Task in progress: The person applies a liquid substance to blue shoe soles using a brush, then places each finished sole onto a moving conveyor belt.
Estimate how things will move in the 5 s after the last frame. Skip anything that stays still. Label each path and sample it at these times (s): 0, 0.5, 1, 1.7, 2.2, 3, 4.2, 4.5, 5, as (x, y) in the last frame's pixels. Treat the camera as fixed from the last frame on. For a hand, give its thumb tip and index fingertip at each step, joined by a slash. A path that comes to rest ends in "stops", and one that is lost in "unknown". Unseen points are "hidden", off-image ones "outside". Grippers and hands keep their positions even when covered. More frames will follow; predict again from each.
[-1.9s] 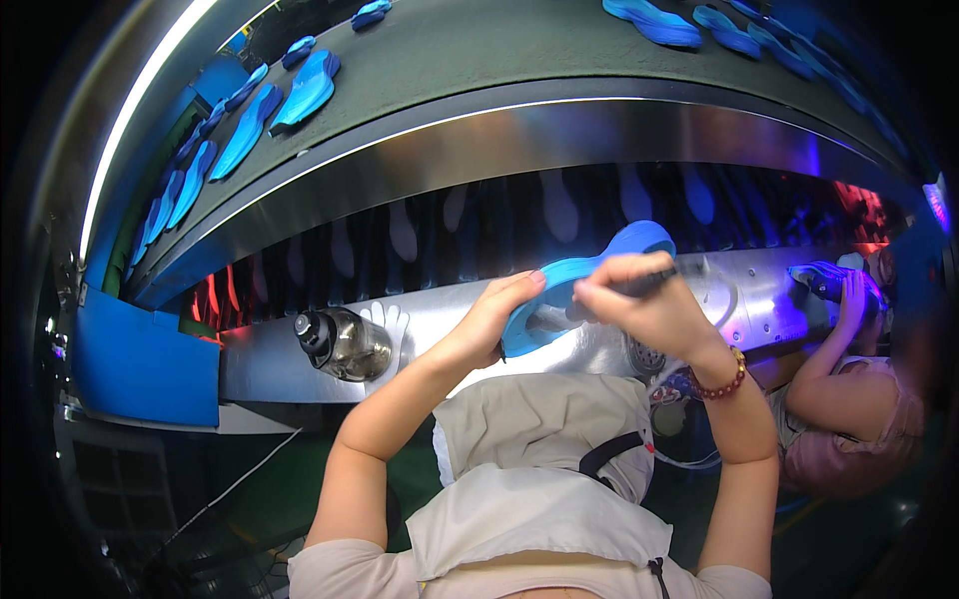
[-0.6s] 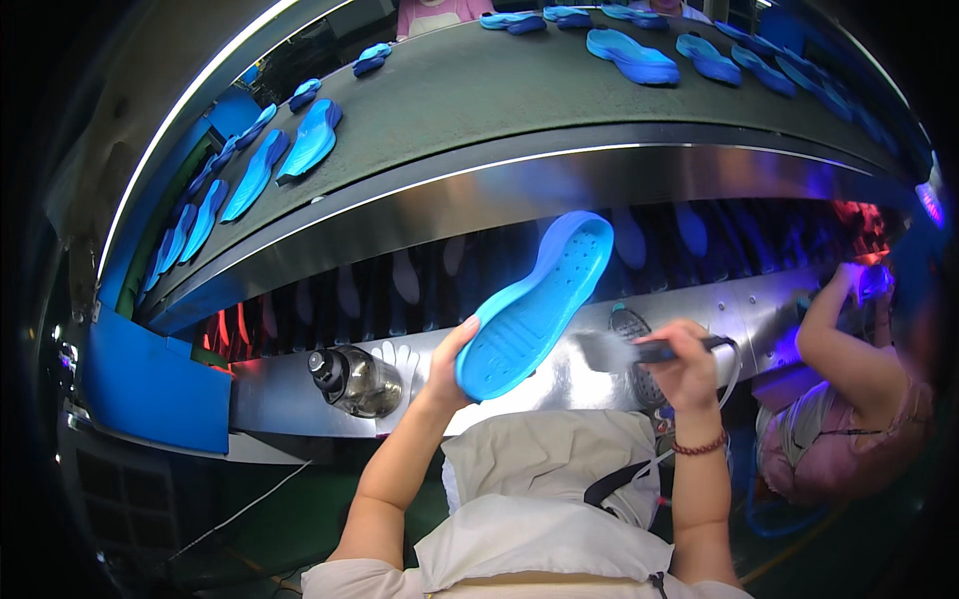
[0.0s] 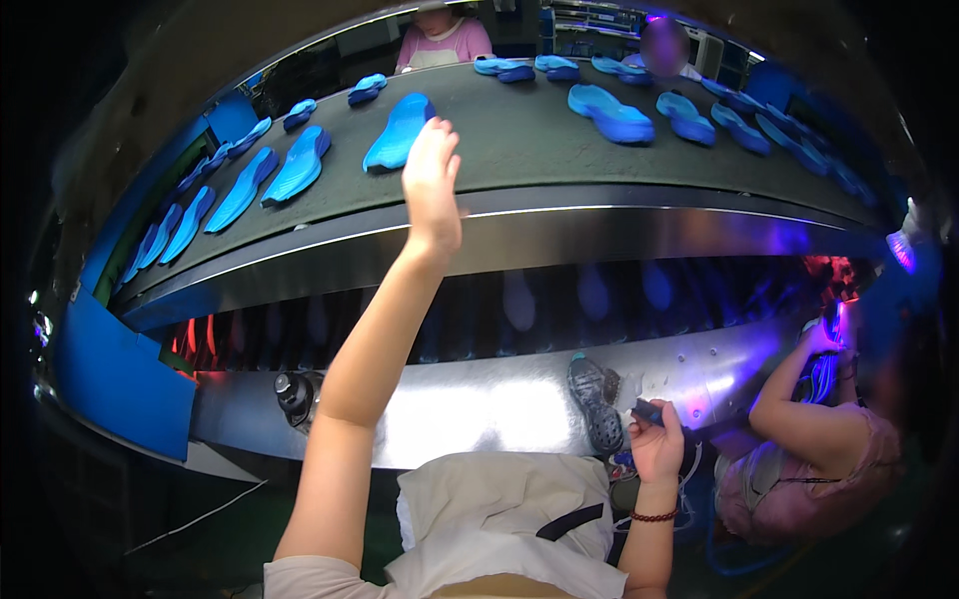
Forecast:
blue shoe sole: (610, 114) (610, 110) (548, 238) (523, 441) (478, 428) (462, 404) (536, 403) (530, 462) (502, 451)
black-handled brush with feed tube: (644, 409) (638, 423) (664, 407) (578, 397) (544, 489) (550, 479) (554, 484) (572, 500) (588, 465)
left hand: (440, 135)/(444, 124) (629, 142)/(615, 128) (486, 306)/(499, 271) (470, 409)/(549, 411) (433, 403)/(499, 401) (400, 390)/(487, 372) (478, 418)/(526, 410) (498, 442)/(527, 451) (450, 420)/(488, 428)
right hand: (669, 406)/(654, 400) (666, 423)/(647, 412) (672, 416)/(672, 396) (580, 399)/(575, 385) (528, 483)/(521, 473) (540, 485)/(532, 472) (547, 497)/(535, 477) (568, 512)/(553, 501) (580, 488)/(567, 473)

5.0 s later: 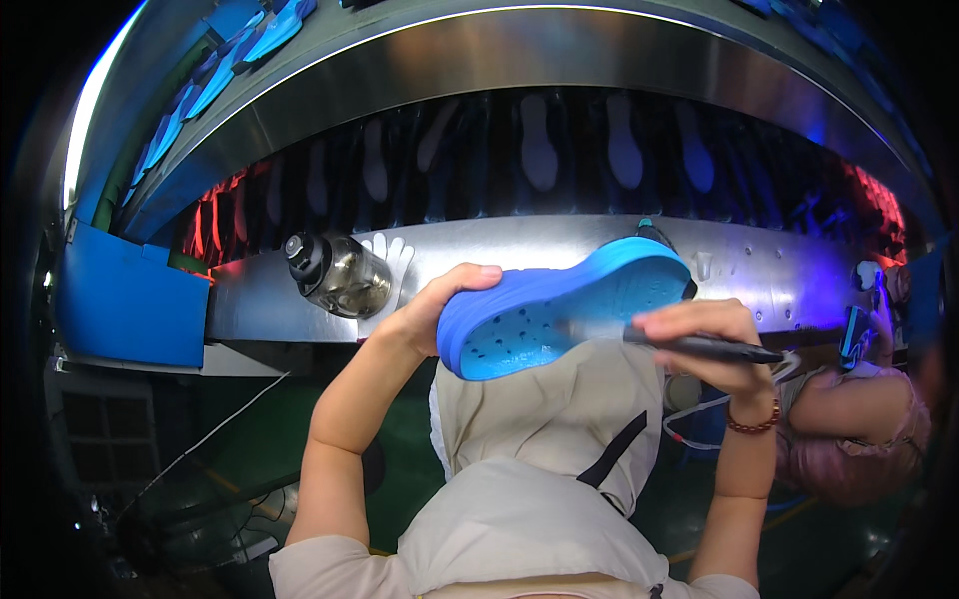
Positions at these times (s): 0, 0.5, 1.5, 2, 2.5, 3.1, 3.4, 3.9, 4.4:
blue shoe sole: (563, 310) (549, 294) (516, 226) (551, 202) (578, 213) (580, 338) (569, 330) (600, 265) (576, 260)
black-handled brush with feed tube: (668, 341) (632, 301) (636, 347) (589, 404) (576, 447) (651, 418) (679, 383) (621, 324) (649, 288)
left hand: (493, 266)/(539, 285) (477, 230)/(570, 229) (424, 204)/(532, 185) (480, 235)/(549, 215) (492, 215)/(563, 215) (551, 303)/(570, 326) (522, 300)/(546, 317) (521, 260)/(571, 263) (514, 259)/(562, 254)
right hand: (655, 372)/(644, 349) (610, 320)/(607, 296) (639, 357)/(632, 331) (588, 401)/(583, 375) (577, 440)/(569, 421) (641, 415)/(621, 408) (659, 396)/(644, 381) (609, 332)/(593, 317) (637, 279)/(638, 260)

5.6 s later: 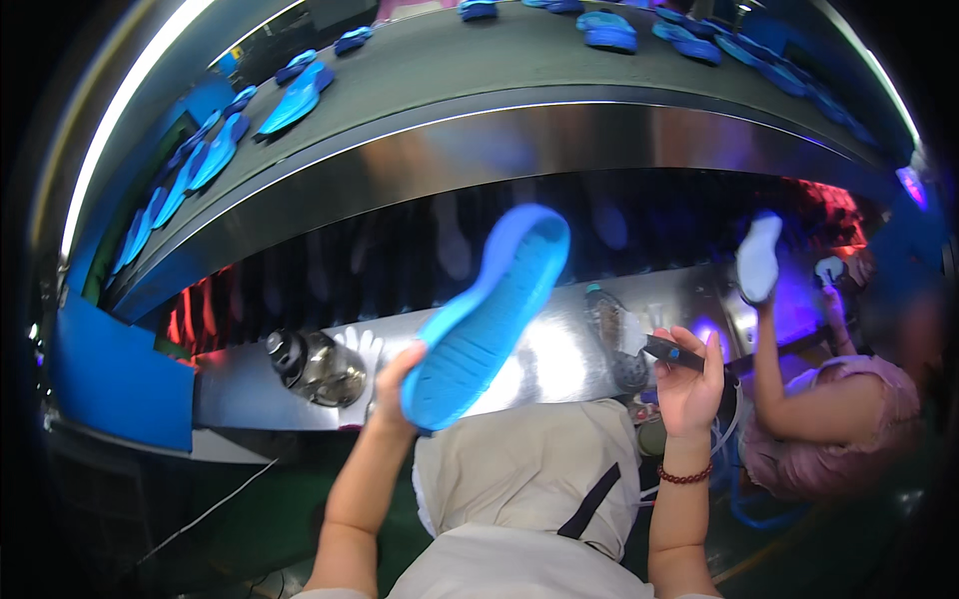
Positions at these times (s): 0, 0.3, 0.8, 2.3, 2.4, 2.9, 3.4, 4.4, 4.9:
blue shoe sole: (487, 316) (357, 58) (382, 67) stops
black-handled brush with feed tube: (665, 349) (676, 341) (704, 345) (640, 339) stops
small translucent white piece: hidden hidden (659, 312) hidden hidden (662, 317) (667, 285) (564, 386) (551, 392)
left hand: (417, 343)/(461, 329) (309, 90)/(379, 56) (525, 395)/(510, 364) (517, 401)/(506, 373) (517, 401)/(505, 374) (530, 403)/(517, 374) (532, 397)/(519, 370) (551, 361)/(583, 367) (537, 377)/(557, 374)
right hand: (718, 334)/(677, 330) (729, 334)/(689, 323) (738, 355)/(721, 340) (645, 309)/(643, 294) (660, 290)/(667, 264) (672, 324)/(661, 300) (658, 309)/(659, 277) (562, 413)/(573, 363) (575, 418)/(581, 398)

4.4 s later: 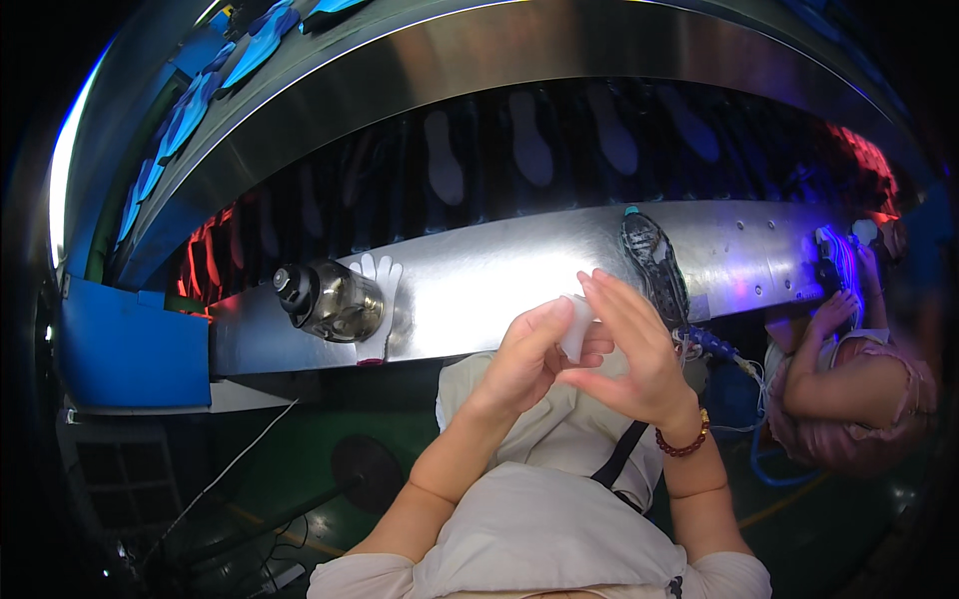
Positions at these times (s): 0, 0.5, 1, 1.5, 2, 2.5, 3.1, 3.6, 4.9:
small translucent white piece: (575, 326) (561, 331) (579, 359) (576, 358) (579, 370) (579, 371) (685, 233) (697, 267) (714, 267)
left hand: (561, 296)/(599, 303) (545, 314)/(569, 310) (556, 330)/(576, 336) (551, 325)/(571, 350) (551, 331)/(576, 366) (555, 331)/(576, 362) (574, 341)/(559, 314) (574, 113)/(556, 57) (483, 44)/(475, 23)
right hand: (572, 358)/(587, 301) (587, 364)/(594, 341) (604, 357)/(590, 351) (601, 351)/(590, 364) (612, 360)/(597, 384) (606, 364)/(590, 380) (695, 240)/(696, 244) (709, 257)/(706, 255) (693, 318)/(667, 320)

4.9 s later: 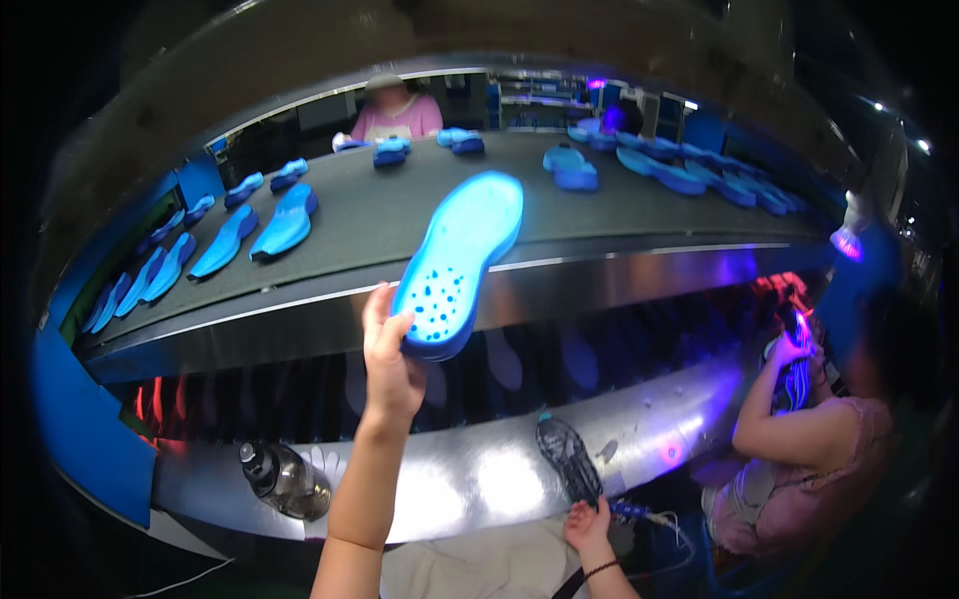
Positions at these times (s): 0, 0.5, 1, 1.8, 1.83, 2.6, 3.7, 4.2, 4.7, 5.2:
blue shoe sole: (457, 264) (449, 531) (442, 508) (489, 494) (490, 494) (482, 495) (413, 445) (425, 495) (424, 502) (426, 504)
black-handled brush with feed tube: (578, 472) (583, 458) (578, 444) (509, 453) (505, 461) (518, 490) (525, 515) (518, 533) stops
left hand: (398, 313)/(396, 288) (439, 545)/(470, 533) (392, 497)/(456, 493) (435, 479)/(495, 467) (435, 478)/(490, 465) (418, 467)/(493, 458) (350, 456)/(433, 421) (367, 497)/(429, 466) (367, 505)/(427, 475) (368, 507)/(426, 478)
right hand: (604, 492)/(580, 500) (582, 454)/(581, 445) (585, 441)/(576, 436) (494, 456)/(491, 446) (487, 462)/(485, 451) (503, 500)/(492, 485) (525, 532)/(516, 515) (509, 540)/(505, 526) (505, 544)/(500, 532) (505, 542)/(498, 531)

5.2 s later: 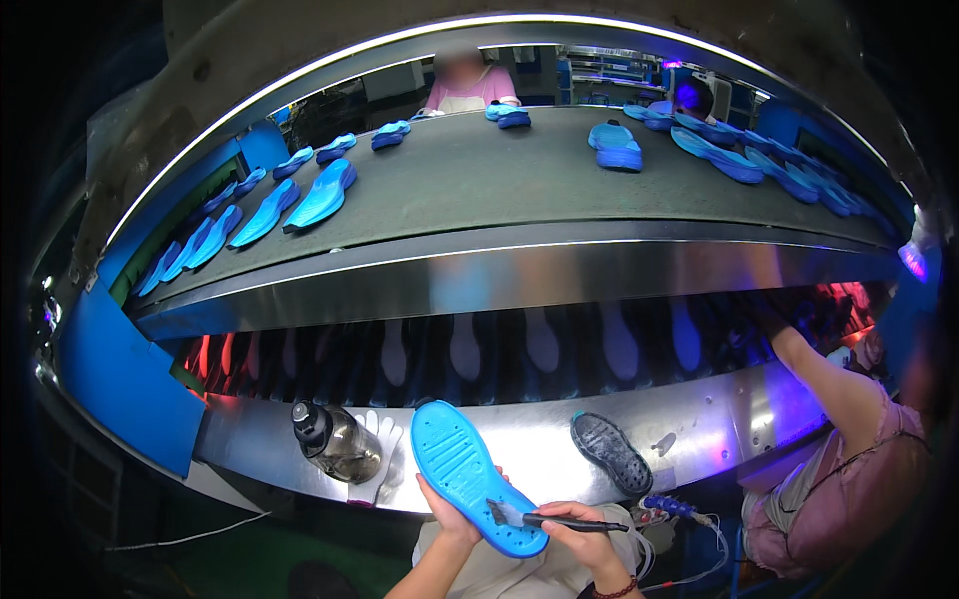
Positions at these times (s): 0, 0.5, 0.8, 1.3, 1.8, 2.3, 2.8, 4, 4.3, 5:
blue shoe sole: (472, 478) (471, 476) (492, 454) (481, 429) (489, 434) (496, 394) (494, 370) (544, 461) (534, 459) (505, 438)
black-handled brush with feed tube: (556, 521) (555, 521) (581, 504) (580, 496) (589, 500) (575, 496) (597, 500) (604, 509) (612, 505) (573, 550)
left hand: (413, 475)/(476, 451) (413, 474)/(476, 449) (429, 447)/(504, 430) (413, 430)/(498, 403) (418, 439)/(500, 406) (455, 440)/(527, 418) (443, 419)/(528, 391) (496, 438)/(527, 450) (472, 433)/(504, 440) (442, 401)/(521, 393)
right hand: (543, 524)/(538, 512) (544, 524)/(540, 510) (562, 510)/(559, 495) (575, 505)/(572, 488) (581, 506)/(578, 490) (562, 507)/(562, 484) (576, 513)/(570, 494) (609, 518)/(593, 507) (613, 514)/(601, 502) (567, 538)/(561, 529)

